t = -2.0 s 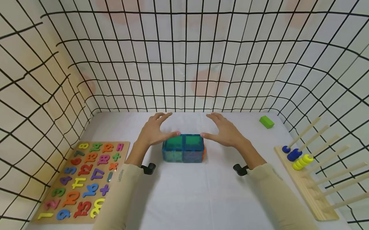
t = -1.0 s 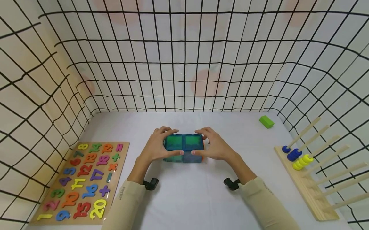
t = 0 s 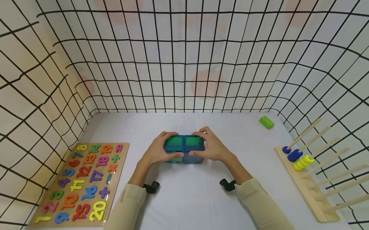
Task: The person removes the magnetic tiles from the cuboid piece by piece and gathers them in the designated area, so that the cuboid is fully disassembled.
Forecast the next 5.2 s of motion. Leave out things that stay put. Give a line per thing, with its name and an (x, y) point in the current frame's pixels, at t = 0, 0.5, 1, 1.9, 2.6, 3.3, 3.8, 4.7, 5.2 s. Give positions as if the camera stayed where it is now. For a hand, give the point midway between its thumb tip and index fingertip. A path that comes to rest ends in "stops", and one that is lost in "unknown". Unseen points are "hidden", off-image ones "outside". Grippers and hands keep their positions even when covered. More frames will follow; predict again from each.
blue square magnetic tile: (194, 143) (194, 143) (195, 140) (212, 126) (208, 127) stops
right hand: (194, 143) (193, 144) (195, 140) (211, 126) (208, 128) (209, 129) (206, 140) (202, 148) (199, 149)

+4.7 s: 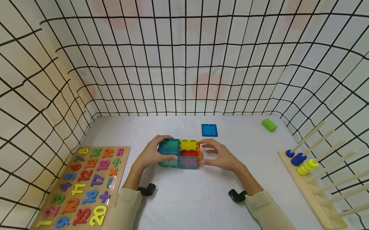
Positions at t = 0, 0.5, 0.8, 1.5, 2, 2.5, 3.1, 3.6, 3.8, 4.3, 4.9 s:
orange square magnetic tile: (199, 152) (200, 152) (200, 152) (201, 153) (212, 149) (218, 143) (228, 134) (230, 132) stops
right hand: (203, 152) (200, 152) (200, 153) (203, 152) (212, 148) (218, 143) (228, 134) (230, 132) (229, 131) (228, 131) (226, 131)

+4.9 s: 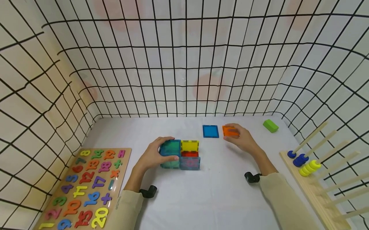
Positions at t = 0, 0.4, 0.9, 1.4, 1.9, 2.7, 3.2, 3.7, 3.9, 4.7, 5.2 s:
pale blue translucent magnetic tile: (190, 164) (190, 164) (190, 164) (190, 164) (190, 162) (190, 162) (192, 161) (202, 157) (208, 154) (241, 135) (252, 131)
right hand: (227, 132) (216, 140) (205, 151) (199, 156) (194, 158) (188, 160) (191, 158) (203, 150) (208, 146) (248, 130) (260, 126)

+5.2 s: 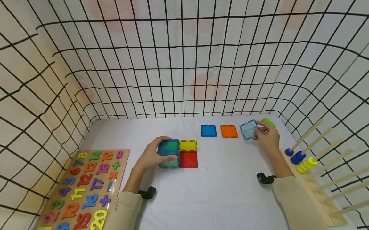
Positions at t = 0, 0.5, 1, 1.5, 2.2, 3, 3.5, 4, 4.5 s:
right hand: (258, 124) (259, 127) (258, 129) (257, 130) (235, 136) (202, 143) (197, 144) (190, 145) (188, 145)

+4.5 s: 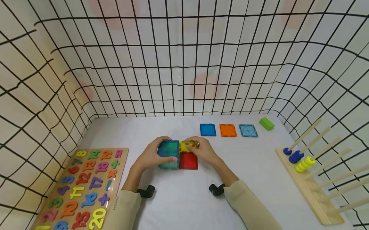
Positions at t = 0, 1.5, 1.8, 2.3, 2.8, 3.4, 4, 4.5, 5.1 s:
yellow square magnetic tile: (189, 146) (205, 143) (210, 142) (210, 145) stops
right hand: (188, 144) (210, 137) (216, 136) (217, 139) (216, 143) (217, 143) (213, 143) (197, 153) (187, 157)

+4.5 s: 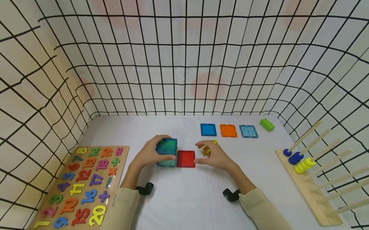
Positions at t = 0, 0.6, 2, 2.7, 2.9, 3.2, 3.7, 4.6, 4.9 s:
red square magnetic tile: (186, 159) (186, 159) (186, 159) (191, 157) (195, 155) (205, 150) (226, 146) (233, 148) (233, 148)
right hand: (198, 152) (187, 156) (185, 160) (189, 157) (193, 155) (204, 151) (225, 146) (232, 148) (231, 146)

